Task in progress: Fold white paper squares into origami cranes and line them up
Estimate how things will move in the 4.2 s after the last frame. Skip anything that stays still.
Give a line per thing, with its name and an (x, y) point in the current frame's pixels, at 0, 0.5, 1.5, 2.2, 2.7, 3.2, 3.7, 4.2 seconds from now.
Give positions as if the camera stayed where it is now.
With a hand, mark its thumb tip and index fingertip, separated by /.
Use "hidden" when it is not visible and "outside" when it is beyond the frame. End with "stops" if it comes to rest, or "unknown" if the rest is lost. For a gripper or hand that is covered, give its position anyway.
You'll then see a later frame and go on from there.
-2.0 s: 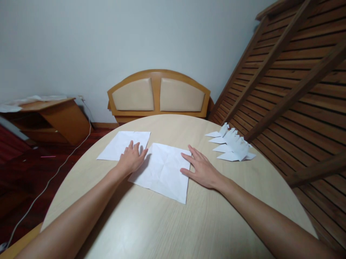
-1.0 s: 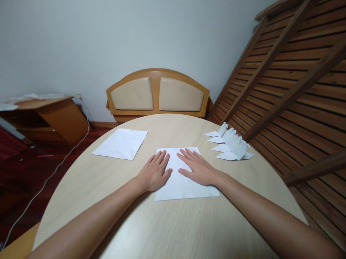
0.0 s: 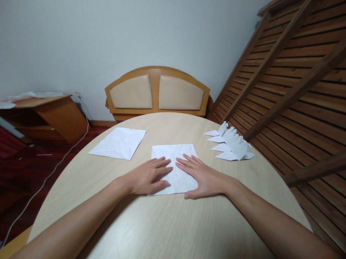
white paper square: (175, 169) (175, 166) (174, 158) (181, 166) (176, 166) (176, 163) (176, 157) (172, 151)
left hand: (168, 185)/(174, 169) (158, 191)/(171, 175) (156, 153)/(150, 136) (171, 176)/(177, 162) (173, 181)/(174, 161) (171, 178)/(174, 163) (172, 174)/(172, 161) (164, 160)/(161, 149)

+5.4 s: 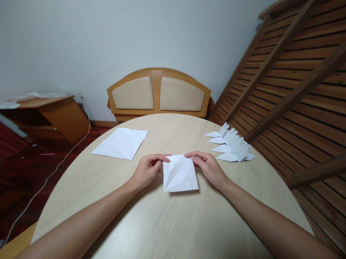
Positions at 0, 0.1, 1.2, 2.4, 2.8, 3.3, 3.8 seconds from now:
white paper square: (180, 173) (181, 175) (181, 180) (181, 162) (179, 154) (182, 162) (183, 159)
left hand: (165, 160)/(169, 164) (165, 161)/(170, 165) (172, 163)/(172, 162) (171, 172)/(178, 168) (163, 166)/(171, 164) (170, 183)/(182, 171) (171, 176)/(179, 172)
right hand: (189, 157)/(184, 158) (186, 160)/(184, 159) (185, 163)/(182, 162) (191, 157)/(188, 157) (195, 156)/(191, 151) (185, 185)/(177, 161) (183, 179)/(178, 164)

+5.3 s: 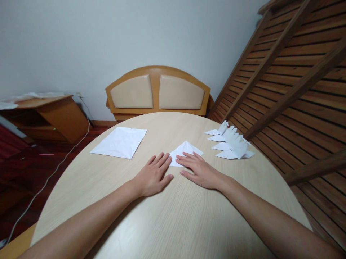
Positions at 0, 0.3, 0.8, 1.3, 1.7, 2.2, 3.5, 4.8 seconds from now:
white paper square: (184, 155) (184, 156) (186, 155) (182, 161) (183, 160) (184, 158) (180, 170) (175, 170)
left hand: (173, 176)/(172, 159) (169, 169)/(174, 164) (165, 165)/(171, 162) (162, 167)/(173, 165) (170, 166)/(174, 163) (166, 159)/(168, 153) (169, 179)/(177, 164) (169, 179)/(175, 160)
right hand: (180, 173)/(174, 162) (182, 169)/(176, 163) (182, 168)/(176, 163) (183, 168)/(175, 167) (185, 165)/(179, 164) (196, 148)/(201, 137) (187, 164)/(179, 149) (181, 201)/(175, 166)

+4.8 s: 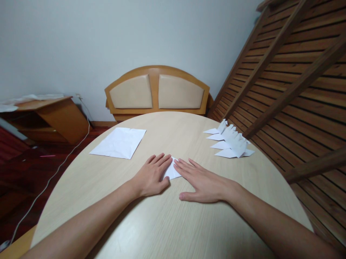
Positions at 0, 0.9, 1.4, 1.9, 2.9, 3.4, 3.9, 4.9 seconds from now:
white paper square: (173, 170) (173, 168) (169, 168) (169, 171) (177, 166) (179, 163) (176, 163) (175, 163)
left hand: (168, 179)/(174, 160) (172, 179)/(175, 160) (163, 170)/(170, 159) (162, 170)/(171, 160) (163, 187)/(172, 184) (166, 181)/(172, 182) (168, 174)/(174, 161) (167, 169)/(173, 162)
right hand: (179, 201)/(173, 166) (179, 190)/(178, 167) (177, 189)/(171, 167) (176, 178)/(173, 163) (184, 173)/(182, 156) (184, 173)/(182, 156) (183, 172)/(177, 159) (185, 166)/(176, 158)

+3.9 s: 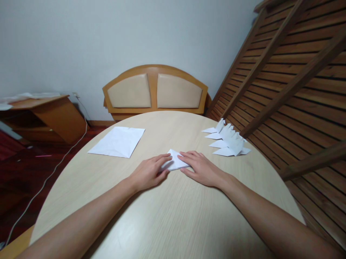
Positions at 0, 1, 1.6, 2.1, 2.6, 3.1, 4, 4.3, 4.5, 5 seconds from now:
white paper square: (175, 161) (174, 161) (174, 160) (177, 159) (178, 162) (179, 165) (180, 164) (180, 167) (179, 165) (177, 163)
left hand: (167, 172)/(173, 159) (167, 167)/(172, 160) (166, 169)/(170, 155) (161, 165)/(171, 150) (171, 177)/(182, 161) (173, 178)/(180, 169) (171, 175)/(176, 163) (172, 180)/(177, 166) (170, 178)/(176, 164) (170, 175)/(175, 164)
right hand: (181, 170)/(176, 157) (184, 164)/(175, 157) (184, 156)/(175, 151) (184, 152)/(179, 145) (188, 151)/(182, 145) (182, 160)/(176, 154) (183, 165)/(181, 152) (178, 172)/(177, 154) (181, 165)/(181, 152) (176, 182)/(173, 168)

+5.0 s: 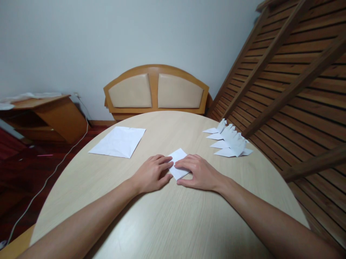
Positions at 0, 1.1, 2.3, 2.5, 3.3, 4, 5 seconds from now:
white paper square: (178, 164) (178, 164) (175, 159) (174, 161) (174, 168) (177, 173) (180, 173)
left hand: (171, 176)/(176, 165) (172, 171)/(172, 172) (169, 167)/(174, 163) (167, 165)/(171, 162) (167, 180)/(174, 165) (170, 190)/(180, 169) (171, 187)/(184, 170)
right hand: (177, 183)/(174, 169) (181, 167)/(176, 166) (181, 178)/(178, 161) (181, 184)/(176, 170) (183, 176)/(177, 171) (181, 172)/(182, 172) (182, 166)/(181, 161)

